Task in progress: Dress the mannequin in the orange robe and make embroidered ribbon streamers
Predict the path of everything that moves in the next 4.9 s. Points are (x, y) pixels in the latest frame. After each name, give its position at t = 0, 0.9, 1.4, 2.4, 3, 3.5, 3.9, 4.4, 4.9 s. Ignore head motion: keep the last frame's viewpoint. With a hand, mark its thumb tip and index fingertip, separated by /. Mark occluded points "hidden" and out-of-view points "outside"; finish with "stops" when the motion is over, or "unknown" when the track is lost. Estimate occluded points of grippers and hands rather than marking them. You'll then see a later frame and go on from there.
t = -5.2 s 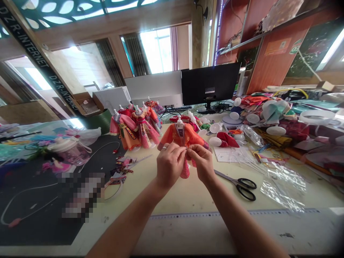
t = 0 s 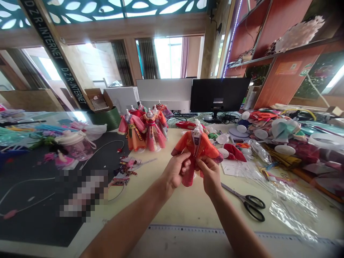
left hand: (192, 153)/(185, 161) (195, 157)/(193, 159) (194, 157)/(192, 160) (195, 157)/(192, 160) (195, 157)/(192, 158) (196, 157)/(193, 158) (195, 157)/(193, 157) (193, 155)/(189, 156) (195, 156)/(194, 158)

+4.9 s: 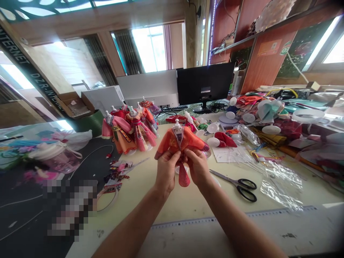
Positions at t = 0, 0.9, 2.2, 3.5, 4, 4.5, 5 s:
left hand: (182, 151)/(182, 152) (183, 148)/(182, 151) (162, 138)/(164, 136) (150, 138)/(152, 139) (152, 137)/(154, 137) (149, 144)/(148, 142) (175, 161)/(171, 151)
right hand: (186, 150)/(187, 156) (185, 151)/(186, 154) (196, 135)/(195, 135) (216, 143)/(214, 142) (218, 140)/(216, 141) (215, 147)/(213, 144) (191, 165)/(189, 155)

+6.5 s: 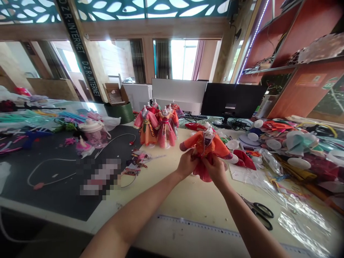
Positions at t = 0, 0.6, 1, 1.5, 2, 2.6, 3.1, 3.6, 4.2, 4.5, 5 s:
mannequin in orange robe: (205, 150) (183, 144) (182, 144) (170, 132) (182, 143) (182, 144) (182, 145) stops
left hand: (198, 158)/(198, 157) (179, 153)/(178, 152) (177, 152)/(176, 150) (169, 142)/(166, 139) (179, 151)/(176, 148) (179, 153)/(178, 147) (175, 157)/(174, 148) (146, 164)/(149, 162) (132, 156)/(131, 154) stops
right hand: (203, 157)/(208, 162) (183, 151)/(189, 155) (182, 151)/(185, 154) (173, 182)/(170, 172) (193, 167)/(191, 163) (187, 173)/(185, 172) (191, 173)/(189, 171) (198, 179)/(193, 178) (193, 185)/(190, 185) stops

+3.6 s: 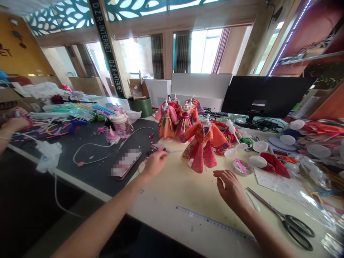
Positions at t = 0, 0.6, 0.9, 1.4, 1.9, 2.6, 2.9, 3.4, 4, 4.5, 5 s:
wide red and black embroidered ribbon: (152, 162) (152, 162) (152, 162) (152, 162) (152, 162) (156, 143) (148, 147) (149, 147) (161, 156) (161, 155) (195, 186)
left hand: (166, 157)/(168, 154) (152, 148)/(151, 146) (155, 146)/(154, 144) (153, 147)/(153, 146) (152, 140)/(151, 141) (149, 133)/(148, 132) (147, 139)/(148, 136) (146, 135)/(150, 132) (158, 159)/(157, 160) (162, 148)/(161, 150) (195, 182)/(194, 180)
right hand: (219, 178)/(213, 176) (213, 183)/(209, 182) (213, 182)/(210, 182) (212, 182)/(210, 183) (213, 183)/(210, 184) (213, 183)/(211, 183) (212, 183)/(210, 183) (212, 184)/(210, 184) (212, 184)/(210, 184) (212, 184)/(210, 184) (210, 189)/(201, 180)

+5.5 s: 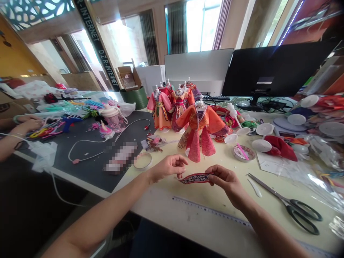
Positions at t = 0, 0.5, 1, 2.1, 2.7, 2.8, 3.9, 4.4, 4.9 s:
wide red and black embroidered ribbon: (195, 178) (199, 184) (197, 179) (194, 178) stops
narrow embroidered ribbon strips: (155, 142) (155, 142) (155, 142) (155, 142) (155, 142) (155, 142) (151, 142) (174, 156) (203, 161)
left hand: (187, 170)/(188, 166) (203, 191)/(207, 177) (188, 178)/(185, 177) (177, 172)/(181, 167) (170, 166)/(173, 160) (166, 162)/(168, 157) (149, 130)/(148, 133) (173, 142)/(172, 146) (193, 148)/(197, 149)
right hand: (208, 174)/(206, 175) (206, 180)/(205, 182) (207, 176)/(209, 179) (209, 175)/(209, 174) (214, 174)/(212, 172) (213, 174)/(212, 172) (210, 175)/(209, 177) (205, 175)/(204, 170) (210, 166)/(209, 172)

